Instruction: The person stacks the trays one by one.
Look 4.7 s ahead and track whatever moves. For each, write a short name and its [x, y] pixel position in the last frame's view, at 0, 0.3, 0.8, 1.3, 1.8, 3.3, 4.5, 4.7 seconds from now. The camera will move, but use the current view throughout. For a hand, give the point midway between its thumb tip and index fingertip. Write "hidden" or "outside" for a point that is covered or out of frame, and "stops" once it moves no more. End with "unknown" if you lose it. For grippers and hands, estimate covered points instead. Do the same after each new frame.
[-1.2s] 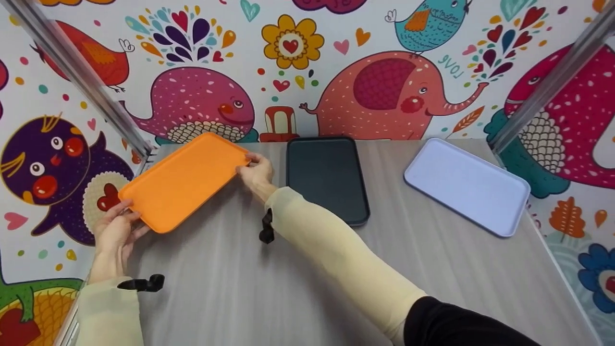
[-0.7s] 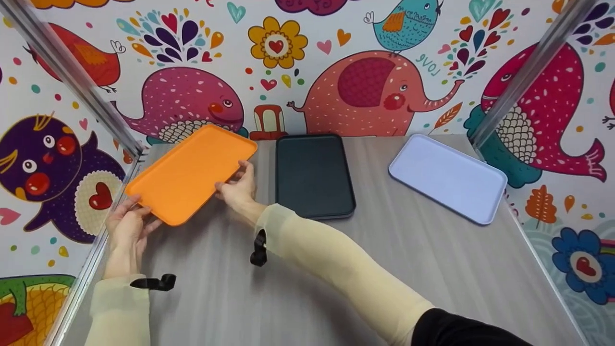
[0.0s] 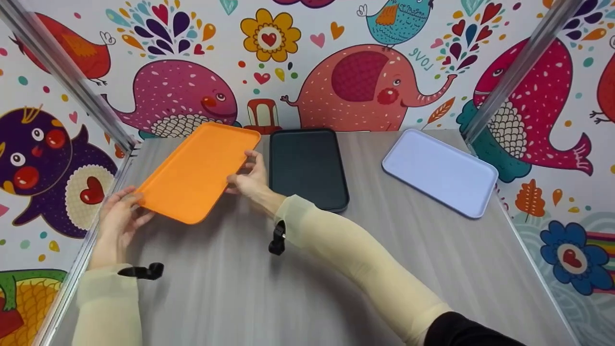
orange tray: [199, 172] [196, 177] [211, 186] [227, 180] [254, 171] [308, 169] stops
left hand: [143, 194] [143, 189] [172, 186] [189, 180] [217, 172] [271, 170] [295, 161] [307, 160]
right hand: [233, 170] [238, 169] [253, 172] [265, 166] [289, 160] [336, 163] [364, 171] [374, 174]

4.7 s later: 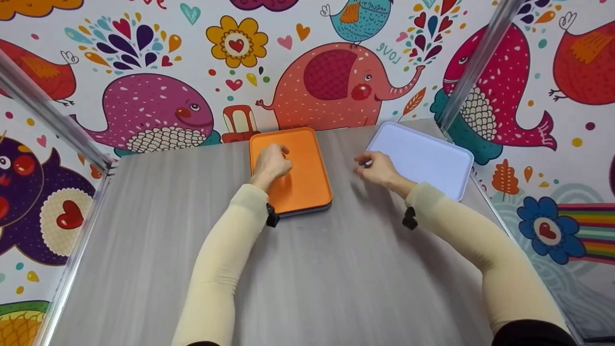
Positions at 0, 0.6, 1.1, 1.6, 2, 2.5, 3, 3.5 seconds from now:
left hand: [287, 162] [323, 155] [347, 154] [355, 156] [360, 155] [360, 158] [366, 157] [377, 168]
right hand: [355, 169] [395, 165] [439, 168] [463, 182] [463, 188] [452, 189] [449, 189] [441, 190]

